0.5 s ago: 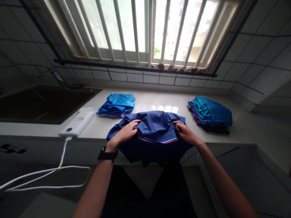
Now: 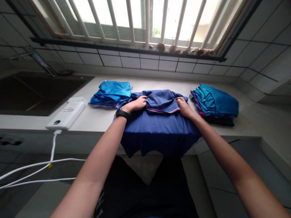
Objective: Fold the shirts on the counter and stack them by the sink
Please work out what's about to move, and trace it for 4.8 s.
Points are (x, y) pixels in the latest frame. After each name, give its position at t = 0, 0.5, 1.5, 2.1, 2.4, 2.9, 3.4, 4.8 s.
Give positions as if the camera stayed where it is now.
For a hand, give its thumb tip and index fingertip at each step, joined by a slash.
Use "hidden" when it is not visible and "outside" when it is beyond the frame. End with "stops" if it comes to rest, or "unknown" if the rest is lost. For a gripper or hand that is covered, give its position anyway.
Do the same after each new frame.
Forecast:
navy polo shirt: (159, 120) (158, 117) (158, 111) (157, 112) (157, 112) (157, 112) (157, 119) (157, 121)
left hand: (146, 104)/(148, 101) (144, 92)/(146, 89) unknown
right hand: (177, 106)/(175, 106) (174, 97)/(170, 92) (175, 102)/(173, 100) (189, 122)/(185, 120) (200, 121)/(191, 117) (172, 124)/(171, 124) (165, 112)/(164, 106) (174, 124)/(171, 114)

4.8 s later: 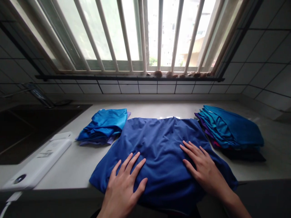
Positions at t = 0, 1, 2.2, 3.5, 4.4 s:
navy polo shirt: (161, 157) (161, 156) (161, 161) (172, 155) (165, 148)
left hand: (143, 178)/(148, 159) (144, 173)/(147, 158) (149, 174)/(148, 155) (119, 175)/(136, 167) (147, 168)/(153, 158)
right hand: (184, 160)/(178, 146) (183, 158)/(177, 145) (164, 152)/(161, 141) (149, 149)/(150, 137) (185, 149)/(181, 139)

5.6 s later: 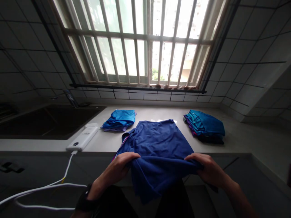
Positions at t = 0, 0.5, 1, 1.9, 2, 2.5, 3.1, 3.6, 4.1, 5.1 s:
navy polo shirt: (157, 153) (158, 133) (155, 131) (152, 140) (152, 140) (152, 140) (152, 129) (152, 130) (148, 132) (116, 119)
left hand: (126, 163)/(140, 157) (137, 121)/(138, 114) (139, 118)/(141, 114) (147, 163)/(147, 145) (142, 169)/(146, 146) (136, 154)/(146, 149) (148, 127)/(149, 123) (153, 136)/(149, 128) (144, 147)/(145, 139) (128, 127)/(124, 121)
right hand: (197, 166)/(184, 162) (175, 117)/(172, 111) (165, 136)/(161, 131) (171, 144)/(158, 136) (173, 158)/(157, 149) (160, 160)/(155, 154) (159, 125)/(159, 119) (157, 130)/(164, 124) (155, 133)/(154, 119) (120, 119)/(119, 116)

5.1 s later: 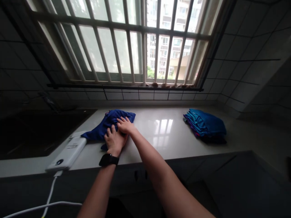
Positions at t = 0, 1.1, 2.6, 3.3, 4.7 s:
turquoise T-shirt with chest logos: (207, 122) (207, 120) (157, 131) (158, 132) (165, 144)
left hand: (126, 132)/(120, 125) (145, 131)/(146, 128) (148, 133)/(148, 129) (145, 130)/(147, 130) (157, 130)/(148, 130)
right hand: (115, 123)/(114, 120) (200, 117)/(202, 116) (169, 119)/(169, 121) (168, 121)/(169, 120) (160, 142)/(155, 133)

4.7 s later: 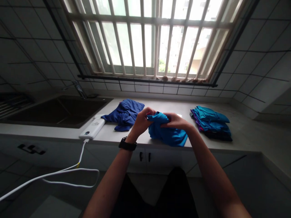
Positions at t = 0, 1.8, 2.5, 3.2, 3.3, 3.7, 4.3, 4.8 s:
turquoise T-shirt with chest logos: (166, 131) (154, 142) (161, 146) (159, 141) (160, 140) (159, 133) (157, 140) (157, 141)
left hand: (159, 117)/(152, 117) (139, 103)/(139, 105) (148, 136)/(141, 134) (143, 113)/(139, 108) (143, 113)/(139, 109) (142, 97)/(142, 99) (154, 127)/(152, 121) (154, 127)/(152, 120)
right hand: (161, 127)/(158, 120) (187, 117)/(181, 110) (172, 107)/(180, 111) (182, 117)/(184, 119) unknown

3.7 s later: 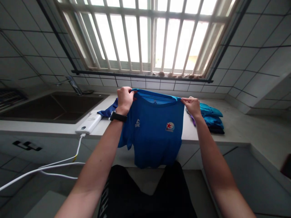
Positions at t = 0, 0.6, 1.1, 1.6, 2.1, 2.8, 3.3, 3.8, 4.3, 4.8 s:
turquoise T-shirt with chest logos: (155, 127) (153, 135) (153, 135) (152, 135) (157, 134) (154, 133) (150, 131) (151, 130) (148, 128) (149, 128)
left hand: (138, 91)/(137, 94) (150, 122)/(148, 116) (150, 122)/(148, 116) (149, 121)/(147, 116) (160, 120)/(157, 115) (137, 117)/(135, 114) (119, 104)/(119, 103) (152, 117)/(151, 113) (151, 117)/(149, 112) (151, 117)/(149, 111)
right hand: (179, 98)/(179, 98) (179, 120)/(180, 115) (179, 111)/(181, 113) (178, 127)/(180, 128) (199, 105)/(199, 106) (158, 117)/(159, 113) (157, 114)/(158, 111) (158, 109)/(159, 106) (161, 114)/(160, 110) (190, 123)/(189, 125)

